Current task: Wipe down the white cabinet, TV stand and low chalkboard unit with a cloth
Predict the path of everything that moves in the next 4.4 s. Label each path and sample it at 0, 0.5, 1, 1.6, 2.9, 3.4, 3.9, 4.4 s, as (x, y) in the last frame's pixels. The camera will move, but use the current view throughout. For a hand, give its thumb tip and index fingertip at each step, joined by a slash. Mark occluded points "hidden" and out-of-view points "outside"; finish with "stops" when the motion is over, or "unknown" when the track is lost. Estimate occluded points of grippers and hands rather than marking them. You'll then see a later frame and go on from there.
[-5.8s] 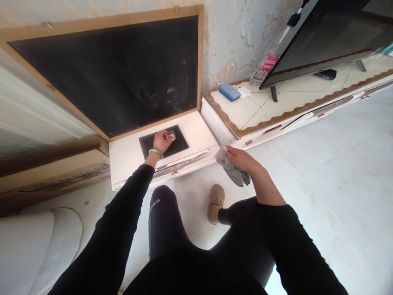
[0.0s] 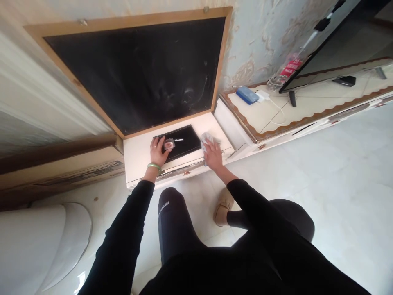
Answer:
gray cleaning cloth: (208, 143) (188, 142) (214, 129) (189, 137) (188, 157) (162, 169) (229, 154) (220, 160)
small clear case with pink contents: (169, 144) (149, 142) stops
flat black tablet: (177, 143) (157, 144) stops
left hand: (171, 149)/(163, 138) (158, 158)/(138, 146) (154, 156)/(138, 147) (152, 156)/(138, 147) (132, 170)/(119, 171) (124, 171)/(119, 172) (127, 169)/(121, 169) (130, 167)/(126, 165)
right hand: (205, 152)/(203, 143) (184, 152)/(180, 144) (213, 130)/(211, 126) (191, 141)/(186, 136) (189, 167)/(181, 159) (169, 179)/(157, 178) (230, 155)/(231, 145) (229, 158)/(231, 152)

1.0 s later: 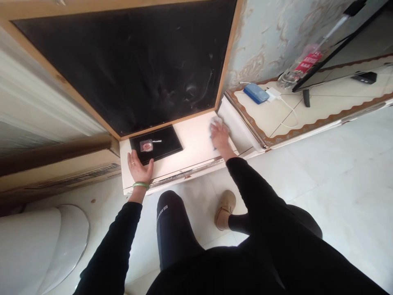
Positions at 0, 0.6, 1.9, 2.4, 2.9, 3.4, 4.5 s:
gray cleaning cloth: (217, 129) (189, 138) (188, 160) (161, 173) (232, 157) (222, 163) hidden
left hand: (152, 160)/(135, 149) (150, 160)/(135, 150) (128, 175)/(115, 175) (119, 176)/(115, 175) (123, 174)/(117, 173) (126, 172)/(122, 169) (124, 176)/(119, 172)
right hand: (216, 131)/(213, 126) (192, 143)/(186, 137) (189, 171)/(181, 162) (168, 184)/(155, 184) (234, 158)/(235, 148) (232, 161)/(234, 154) unknown

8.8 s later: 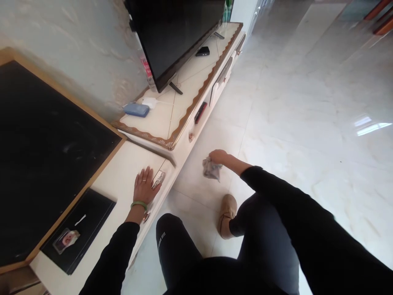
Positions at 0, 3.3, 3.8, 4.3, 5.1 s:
gray cleaning cloth: (212, 169) outside outside outside outside
left hand: (159, 183)/(152, 170) outside outside outside outside
right hand: (205, 159)/(205, 158) outside outside outside outside

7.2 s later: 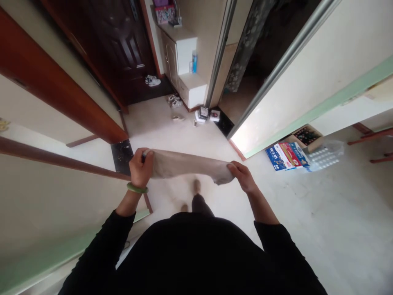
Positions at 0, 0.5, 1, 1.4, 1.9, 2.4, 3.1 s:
gray cleaning cloth: (189, 166) (151, 114) (99, 100) (71, 96) outside outside outside
left hand: (150, 151)/(149, 152) (159, 119)/(149, 115) (82, 93)/(92, 100) (44, 95)/(48, 104) outside outside outside
right hand: (227, 163)/(228, 171) (156, 106)/(150, 114) unknown

